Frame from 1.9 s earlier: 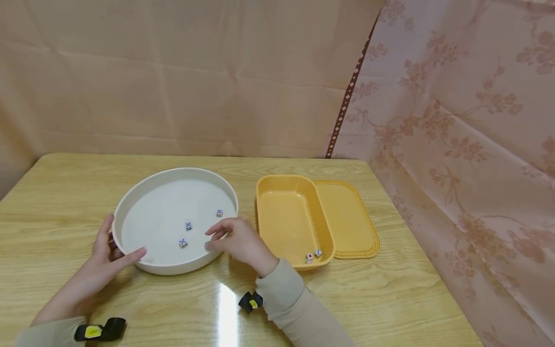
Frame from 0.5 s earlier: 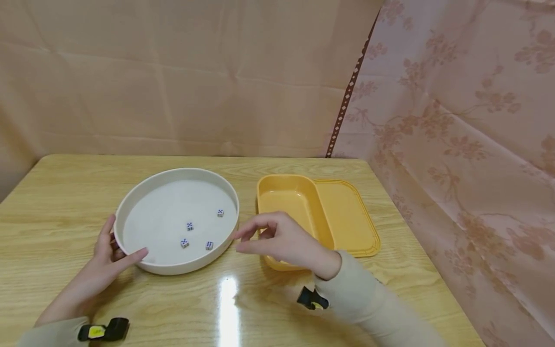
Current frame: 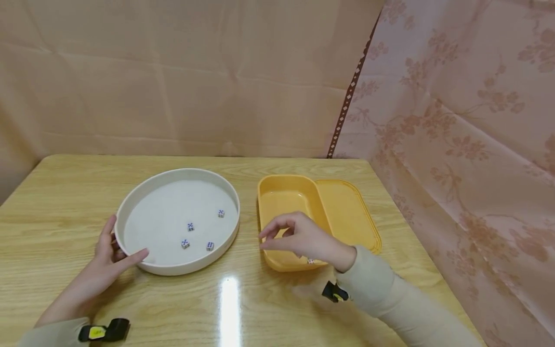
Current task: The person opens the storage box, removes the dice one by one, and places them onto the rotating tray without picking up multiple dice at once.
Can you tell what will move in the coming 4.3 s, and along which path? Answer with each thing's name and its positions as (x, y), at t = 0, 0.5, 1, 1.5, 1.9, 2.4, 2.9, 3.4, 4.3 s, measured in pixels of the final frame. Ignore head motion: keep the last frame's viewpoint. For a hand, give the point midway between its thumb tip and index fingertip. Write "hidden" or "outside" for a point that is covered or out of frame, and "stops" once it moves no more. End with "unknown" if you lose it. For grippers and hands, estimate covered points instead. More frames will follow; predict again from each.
right hand: (262, 243) (273, 252) (286, 257) (300, 258) (305, 258) (307, 257) (311, 258) (311, 259) (316, 256)

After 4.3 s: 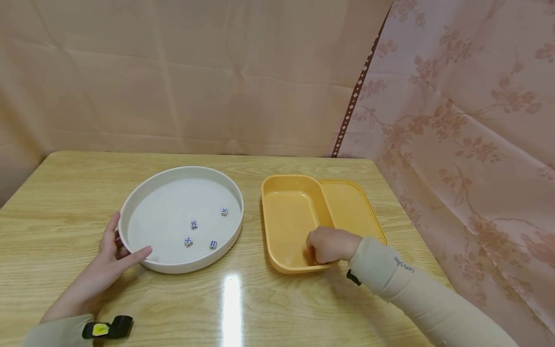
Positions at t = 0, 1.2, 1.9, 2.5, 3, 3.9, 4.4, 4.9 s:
small white die: hidden hidden hidden hidden (273, 230) (244, 214) (224, 207) (209, 188)
right hand: (319, 257) (316, 258) (304, 247) (284, 241) (271, 230) (245, 217) (226, 209) (210, 191)

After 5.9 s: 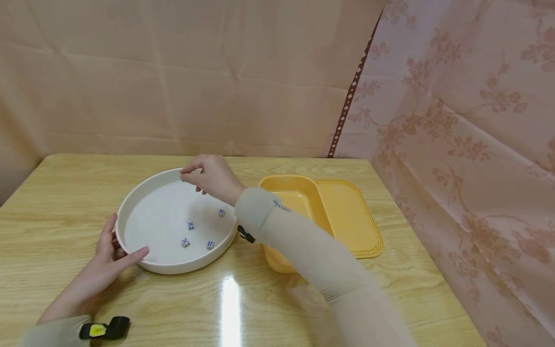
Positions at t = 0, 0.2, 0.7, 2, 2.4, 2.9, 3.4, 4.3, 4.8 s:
small white die: (182, 177) (187, 183) (191, 197) (193, 208) stops
right hand: (182, 177) (186, 181) (191, 195) (197, 192) (196, 175) (202, 172) (222, 184) (258, 214) (268, 226)

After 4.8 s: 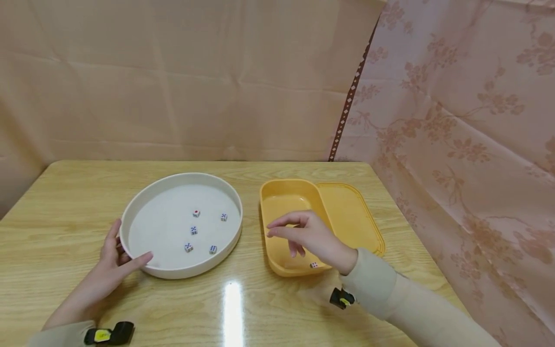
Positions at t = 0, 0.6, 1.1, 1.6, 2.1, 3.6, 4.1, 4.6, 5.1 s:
right hand: (271, 230) (285, 238) (295, 238) (289, 248) (289, 250) (298, 258) (303, 264) (313, 263) (318, 261)

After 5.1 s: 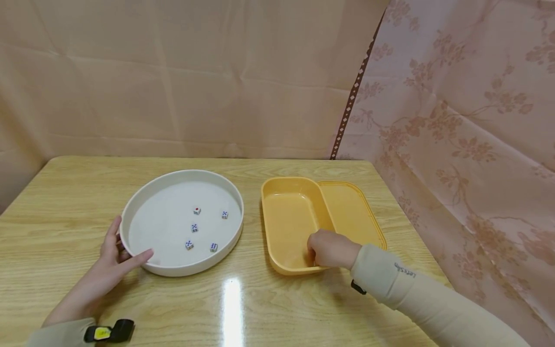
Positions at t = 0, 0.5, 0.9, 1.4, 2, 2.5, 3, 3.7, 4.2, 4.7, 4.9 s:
small white die: hidden hidden hidden (296, 255) (288, 236) (281, 226) (269, 214) (248, 210) (228, 210) (211, 210) (202, 212)
right hand: (319, 260) (313, 261) (305, 262) (297, 257) (288, 236) (280, 226) (269, 214) (248, 211) (229, 210) (209, 210) (201, 213)

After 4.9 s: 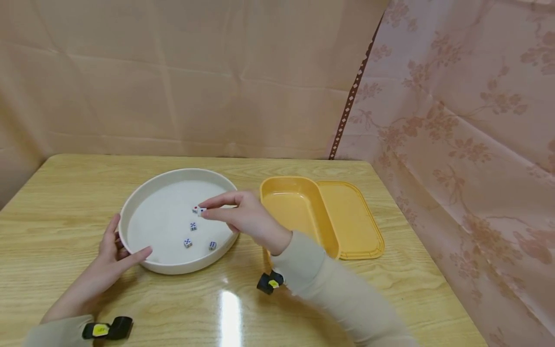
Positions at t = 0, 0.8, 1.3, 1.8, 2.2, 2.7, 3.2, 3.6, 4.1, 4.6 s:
small white die: (202, 210) (191, 208) (190, 205) (180, 216) (170, 220) (162, 238) stops
right hand: (201, 211) (190, 208) (190, 205) (180, 214) (170, 221) (169, 220) (172, 219) (180, 220) (202, 224) (227, 222)

